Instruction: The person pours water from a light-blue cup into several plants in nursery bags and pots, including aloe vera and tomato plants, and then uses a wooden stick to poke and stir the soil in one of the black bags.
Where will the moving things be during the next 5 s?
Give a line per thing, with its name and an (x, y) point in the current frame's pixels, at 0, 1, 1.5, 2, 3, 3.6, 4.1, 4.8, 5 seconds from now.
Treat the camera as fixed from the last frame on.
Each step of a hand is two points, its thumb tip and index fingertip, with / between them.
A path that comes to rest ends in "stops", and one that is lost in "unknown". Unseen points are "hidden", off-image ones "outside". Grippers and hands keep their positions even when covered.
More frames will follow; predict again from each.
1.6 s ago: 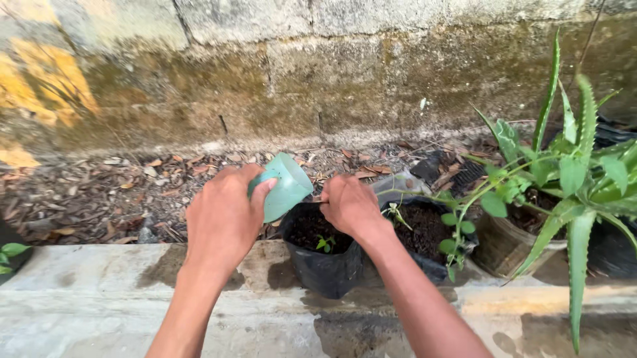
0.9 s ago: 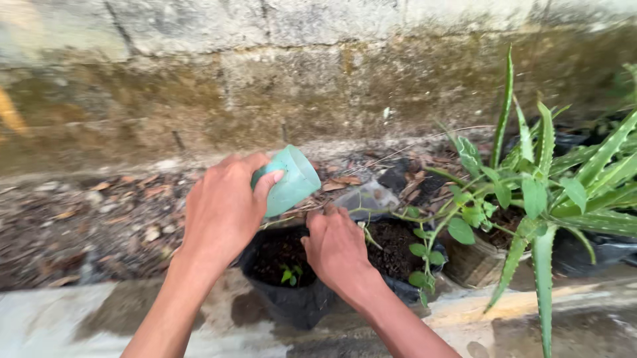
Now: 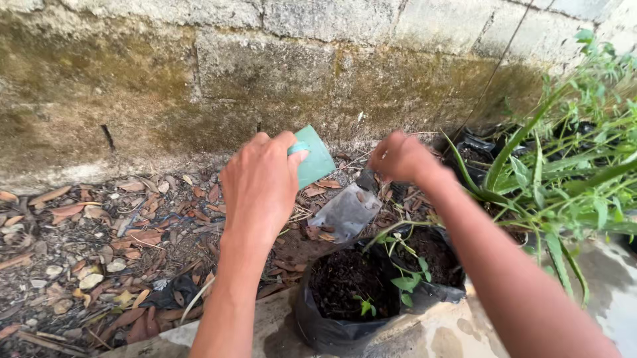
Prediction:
light-blue plastic cup: (310, 157) (338, 166) (326, 166) (294, 150) (341, 163) (414, 224) (421, 249) (388, 264) (378, 264)
wooden stick: hidden hidden hidden (380, 168) (399, 188) (424, 226) (411, 228) (415, 243) (425, 229)
left hand: (302, 153)/(292, 148) (334, 165)/(328, 163) (321, 166)/(316, 163) (284, 146)/(280, 144) (333, 150)/(322, 153) (416, 210)/(387, 192) (426, 234)/(391, 215) (384, 256)/(360, 245) (375, 259)/(354, 242)
right hand: (374, 162)/(373, 166) (401, 202)/(405, 203) (396, 199)/(399, 200) (368, 141)/(371, 125) (407, 144)/(395, 176) (423, 221)/(423, 216) (415, 213)/(410, 226) (417, 227)/(417, 235) (435, 213)/(427, 223)

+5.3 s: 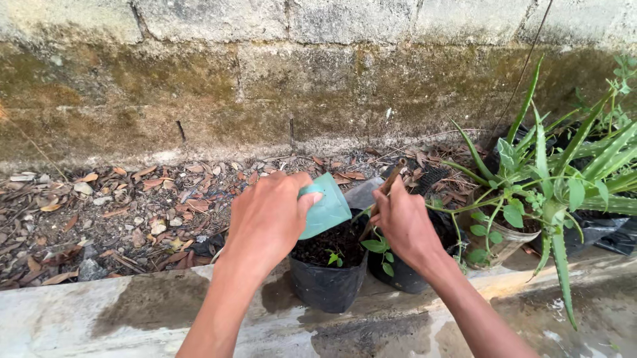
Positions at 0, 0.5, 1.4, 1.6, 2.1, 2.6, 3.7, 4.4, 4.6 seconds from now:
light-blue plastic cup: (321, 206) (329, 208) (312, 202) (293, 199) (289, 204) (294, 207) (346, 192) (362, 202) (366, 203)
wooden stick: (381, 201) (389, 199) (355, 194) (333, 210) (328, 206) (355, 193) (451, 185) (432, 202) (425, 210)
left hand: (317, 197)/(307, 189) (328, 205)/(322, 190) (305, 196)/(297, 190) (287, 192)/(282, 177) (283, 197)/(276, 189) (287, 200)/(281, 190) (334, 182)/(324, 176) (353, 192)/(342, 181) (356, 195)/(346, 185)
right hand: (378, 192)/(385, 199) (388, 183)/(391, 195) (356, 177)/(357, 192) (330, 200)/(337, 209) (334, 192)/(333, 201) (352, 189)/(346, 196) (446, 179)/(446, 190) (433, 195)/(430, 208) (426, 199)/(433, 206)

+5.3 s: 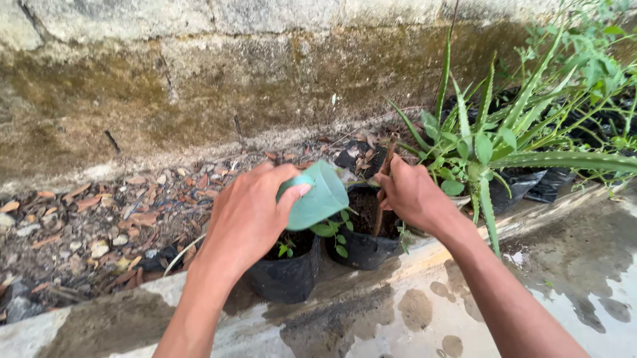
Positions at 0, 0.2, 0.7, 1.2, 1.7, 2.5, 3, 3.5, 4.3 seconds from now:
wooden stick: (383, 189) (377, 192) (392, 190) (392, 189) (388, 185) (390, 176) (383, 178) (380, 181) (377, 182)
left hand: (303, 187)/(297, 181) (308, 184)/(298, 176) (305, 185)/(296, 179) (305, 189)/(295, 184) (299, 190)/(292, 185) (296, 191)/(289, 181) stops
right hand: (381, 173)/(388, 182) (372, 181)/(381, 184) (389, 179)/(394, 185) (389, 175)/(395, 170) (390, 164)/(386, 166) (393, 169)/(393, 188) (381, 170)/(381, 178) (378, 175)/(380, 183) (376, 172)/(376, 183)

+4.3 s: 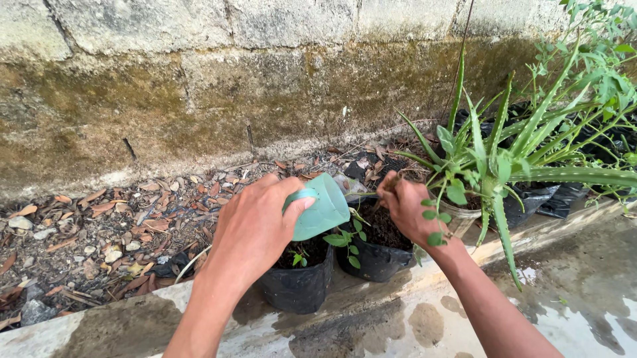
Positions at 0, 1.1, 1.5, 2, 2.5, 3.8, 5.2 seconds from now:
light-blue plastic cup: (317, 206) (316, 206) (320, 207) (320, 207) (315, 205) (286, 198) (338, 196)
wooden stick: (386, 194) (392, 189) (402, 189) (402, 199) (396, 206) (331, 195) (519, 126)
left hand: (306, 201)/(299, 193) (305, 202)/(298, 197) (308, 201)/(302, 196) (308, 201)/(302, 196) (304, 198)/(297, 194) (276, 190)/(265, 184) (327, 185)/(317, 175)
right hand: (385, 184)/(384, 194) (390, 184)/(388, 192) (402, 191)/(405, 198) (402, 192)/(402, 200) (396, 196)/(396, 206) (328, 192)/(335, 194) (508, 121)/(498, 137)

